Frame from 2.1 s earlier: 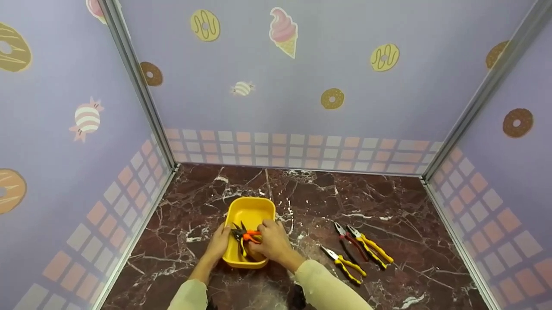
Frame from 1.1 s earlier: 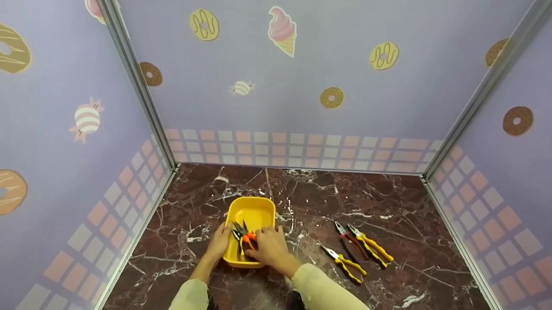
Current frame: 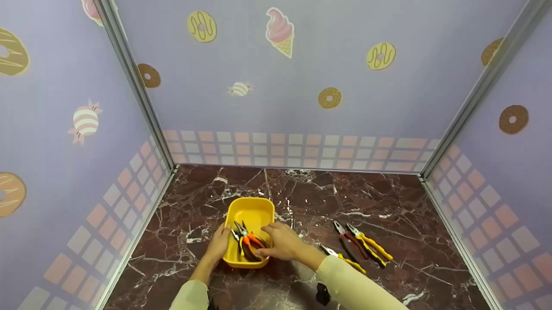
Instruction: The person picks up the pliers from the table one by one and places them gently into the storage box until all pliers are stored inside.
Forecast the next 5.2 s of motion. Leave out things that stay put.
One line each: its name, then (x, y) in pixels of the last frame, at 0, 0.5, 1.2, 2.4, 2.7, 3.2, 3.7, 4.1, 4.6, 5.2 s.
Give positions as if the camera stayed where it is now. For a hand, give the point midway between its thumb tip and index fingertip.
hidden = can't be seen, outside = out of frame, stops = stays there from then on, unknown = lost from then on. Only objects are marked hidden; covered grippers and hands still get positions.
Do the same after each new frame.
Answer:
right hand: (256, 236) (265, 233) (283, 229) (310, 223) (318, 222) (329, 223) (344, 224) (352, 228) (361, 237) (364, 241)

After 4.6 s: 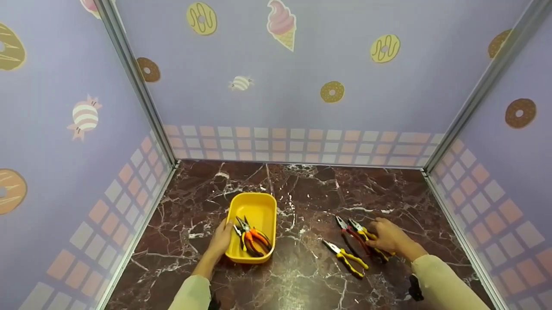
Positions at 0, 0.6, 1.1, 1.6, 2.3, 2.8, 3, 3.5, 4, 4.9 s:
yellow and black combination pliers: (367, 234) (366, 235) (366, 235) (367, 235) (368, 232) (370, 233) (369, 231) (366, 226) (356, 221) (338, 216)
right hand: (363, 232) (366, 236) (368, 241) (370, 241) (370, 231) (375, 240) (373, 237) (369, 230) (358, 220) (339, 217)

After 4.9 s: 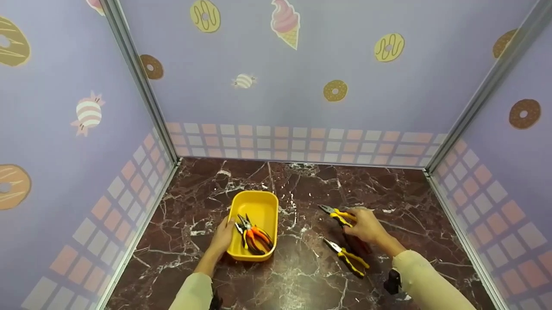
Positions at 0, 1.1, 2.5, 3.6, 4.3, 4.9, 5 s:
yellow and black combination pliers: (341, 215) (333, 212) (312, 211) (298, 208) (288, 212) stops
right hand: (341, 216) (334, 212) (314, 212) (299, 209) (292, 213) stops

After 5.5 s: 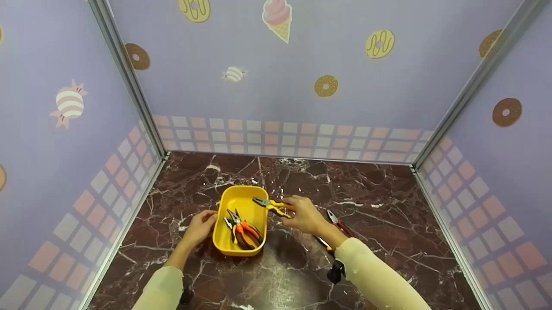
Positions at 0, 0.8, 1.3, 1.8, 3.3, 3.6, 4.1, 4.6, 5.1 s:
yellow and black combination pliers: (275, 207) (274, 206) (267, 207) (257, 212) (243, 218) (241, 218) stops
right hand: (278, 207) (276, 207) (268, 209) (261, 211) (244, 219) (240, 221) (237, 221) (237, 224) (238, 226)

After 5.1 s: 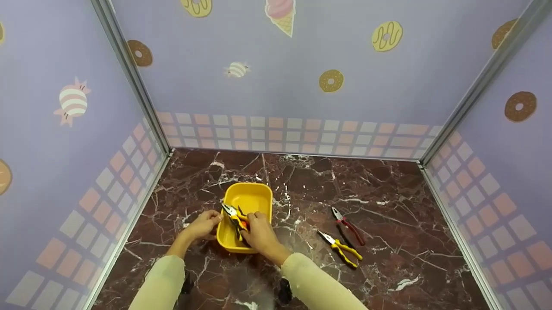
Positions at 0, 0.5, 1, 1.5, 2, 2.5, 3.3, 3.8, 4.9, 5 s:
yellow plastic storage box: (245, 217) (245, 217) (245, 217) (245, 217) (245, 217) (250, 217) (260, 216) stops
yellow and black combination pliers: (240, 219) (247, 216) (248, 216) (257, 216) stops
left hand: (221, 214) (221, 215) (222, 216) (223, 216) (224, 209) (228, 207) (237, 205) stops
right hand: (242, 224) (244, 221) (245, 220) (252, 214) (274, 209) (302, 206) (336, 213) (341, 219) (343, 230) (344, 230)

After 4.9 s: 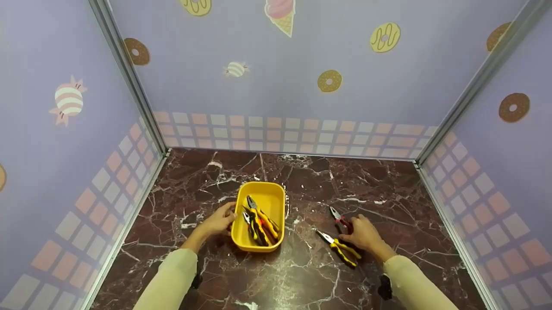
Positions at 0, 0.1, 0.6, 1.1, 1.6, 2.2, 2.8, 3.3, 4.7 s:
red and black pliers: (341, 222) (341, 222) (342, 221) (340, 214) (330, 207) (319, 203) (311, 201) (308, 202) (283, 199)
right hand: (341, 230) (342, 229) (343, 225) (342, 217) (331, 210) (321, 205) (310, 204) (308, 203) (282, 199)

